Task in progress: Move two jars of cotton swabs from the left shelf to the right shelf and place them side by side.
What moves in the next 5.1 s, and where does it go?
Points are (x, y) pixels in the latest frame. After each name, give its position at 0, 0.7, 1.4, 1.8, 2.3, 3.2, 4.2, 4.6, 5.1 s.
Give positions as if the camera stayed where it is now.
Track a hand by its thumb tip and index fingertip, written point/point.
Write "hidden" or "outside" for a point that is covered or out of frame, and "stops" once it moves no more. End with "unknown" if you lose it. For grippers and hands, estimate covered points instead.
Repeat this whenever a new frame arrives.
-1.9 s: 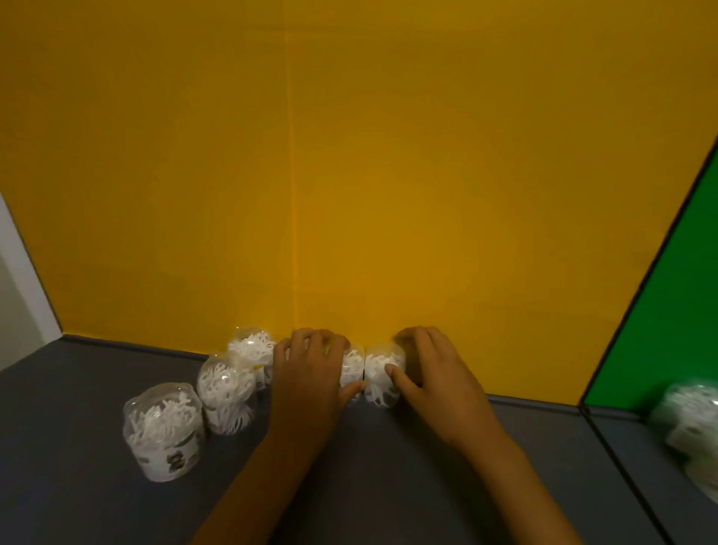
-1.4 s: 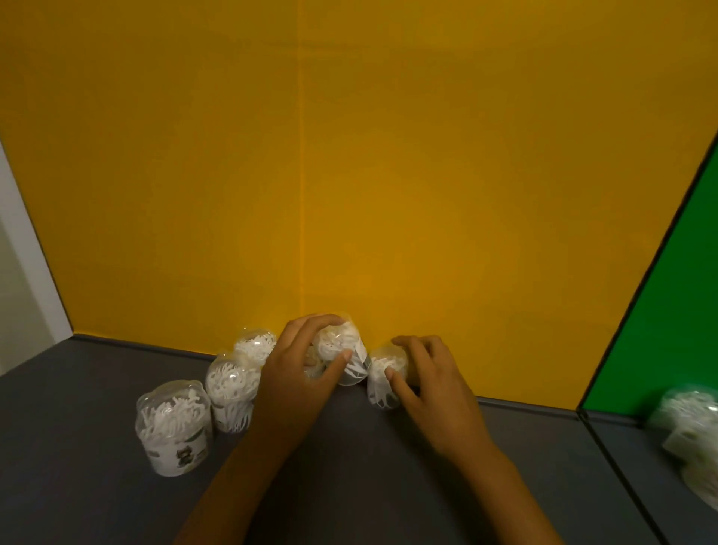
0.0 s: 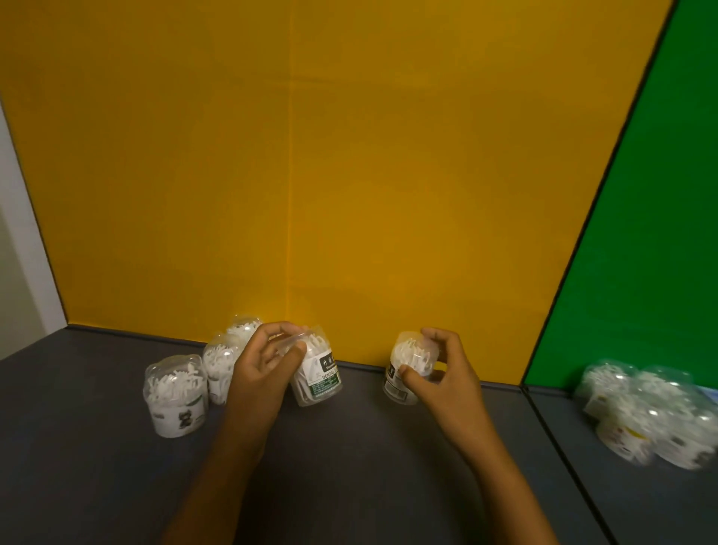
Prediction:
clear jar with black and green label: (313, 367) outside outside outside outside outside outside outside outside
clear jar with black and green label: (409, 367) outside outside hidden hidden outside outside outside outside
left hand: (302, 346)/(300, 332) outside outside outside outside outside outside outside outside
right hand: (400, 367)/(422, 330) outside outside unknown

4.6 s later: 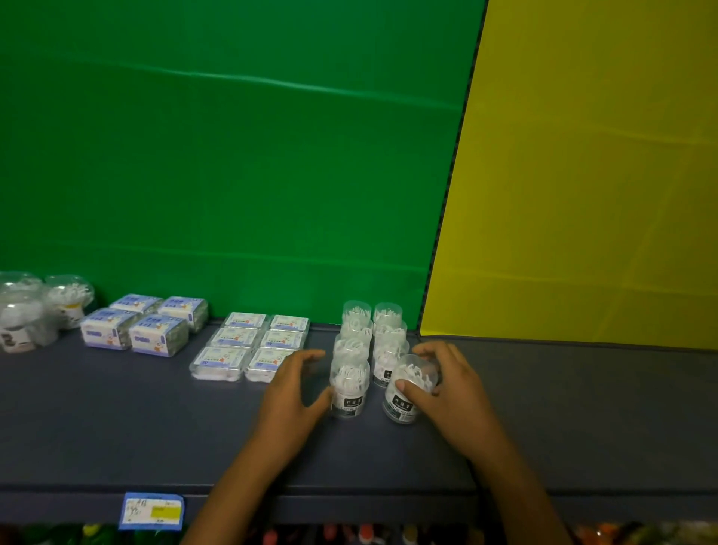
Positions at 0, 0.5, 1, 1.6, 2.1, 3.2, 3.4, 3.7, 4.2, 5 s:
clear jar with black and green label: (409, 389) (393, 385) stops
left hand: (333, 389)/(325, 354) (306, 378)/(301, 351) (289, 387)/(287, 359) outside unknown
right hand: (397, 382)/(411, 355) (382, 381)/(394, 361) (377, 374)/(387, 356) (142, 464)/(185, 394) outside outside outside outside outside outside

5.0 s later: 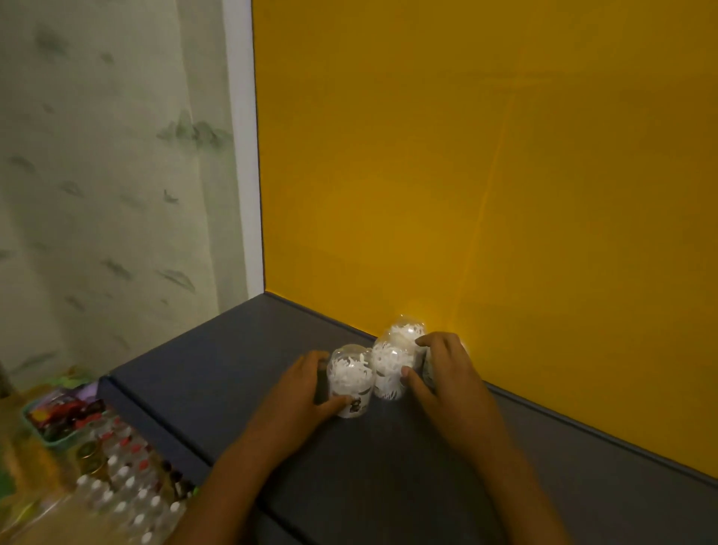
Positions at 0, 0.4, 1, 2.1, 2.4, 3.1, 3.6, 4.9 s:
clear jar with cartoon cat label: (350, 381) (344, 366) (318, 335) (459, 444) outside outside outside outside
clear jar with cartoon cat label: (392, 367) (392, 367) (387, 366) (648, 529) outside hidden outside outside
left hand: (352, 397)/(336, 355) (345, 378)/(334, 346) (308, 336)/(308, 327) (455, 468)/(451, 441) outside outside outside outside
right hand: (402, 366)/(416, 343) (408, 349)/(420, 328) (371, 359)/(389, 323) outside/(716, 491) outside unknown

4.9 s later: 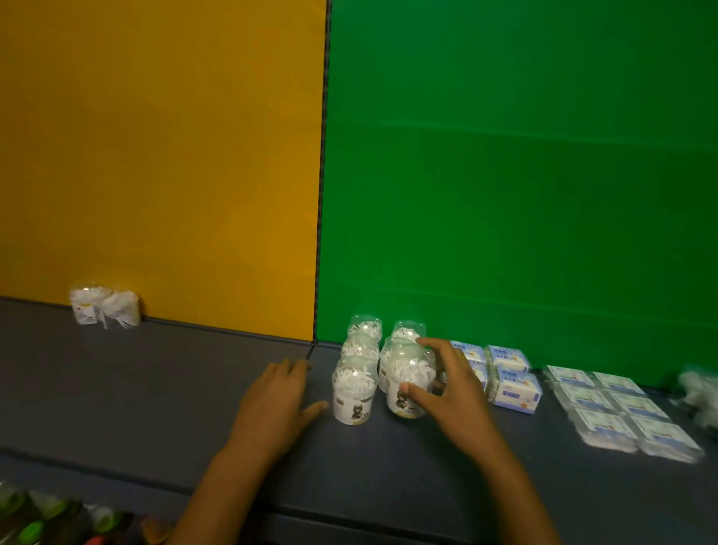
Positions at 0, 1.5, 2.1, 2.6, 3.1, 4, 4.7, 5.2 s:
clear jar with cartoon cat label: (411, 381) (390, 395) stops
clear jar with yellow and white label: (88, 305) (88, 305) (88, 305) (88, 305) (88, 305) (91, 303) (80, 283) (58, 266)
left hand: (330, 395)/(313, 356) (101, 401)/(100, 359) outside outside (5, 298)/(3, 278) (68, 301)/(76, 275) (51, 285)/(62, 271) (24, 266)/(41, 258)
right hand: (402, 386)/(416, 342) (176, 385)/(212, 350) (9, 382)/(60, 344) (32, 305)/(65, 283) (72, 288)/(99, 269) (88, 277)/(111, 265) (96, 283)/(112, 273) (78, 303)/(102, 274)

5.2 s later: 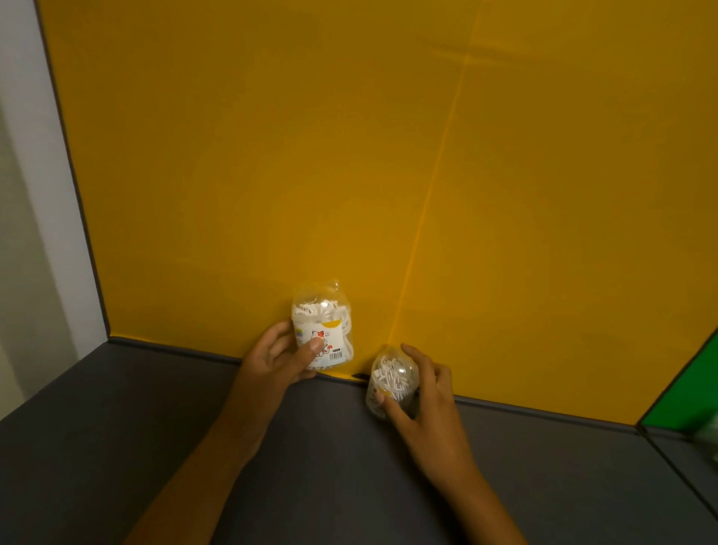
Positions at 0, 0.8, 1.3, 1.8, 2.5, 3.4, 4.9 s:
clear jar with yellow and white label: (323, 327) (350, 348) (558, 444) outside outside outside outside
clear jar with yellow and white label: (393, 383) (428, 393) (700, 474) outside outside outside outside
left hand: (321, 345)/(312, 319) (353, 372)/(337, 339) (604, 492)/(526, 422) outside outside outside outside
right hand: (380, 395)/(404, 345) (419, 405)/(454, 353) outside outside outside outside outside

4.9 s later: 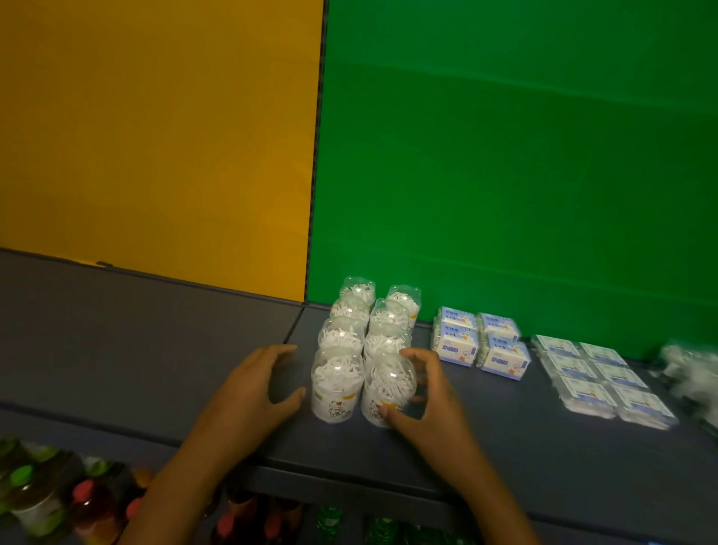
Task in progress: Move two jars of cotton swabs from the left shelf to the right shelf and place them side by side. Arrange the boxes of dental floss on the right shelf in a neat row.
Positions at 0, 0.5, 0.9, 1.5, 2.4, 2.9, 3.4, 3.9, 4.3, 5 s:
left hand: (304, 388)/(296, 343) (318, 386)/(304, 337) (468, 448)/(449, 385) outside outside outside outside outside outside outside
right hand: (380, 410)/(400, 355) (429, 383)/(440, 341) (599, 450)/(604, 403) outside outside outside outside outside outside outside

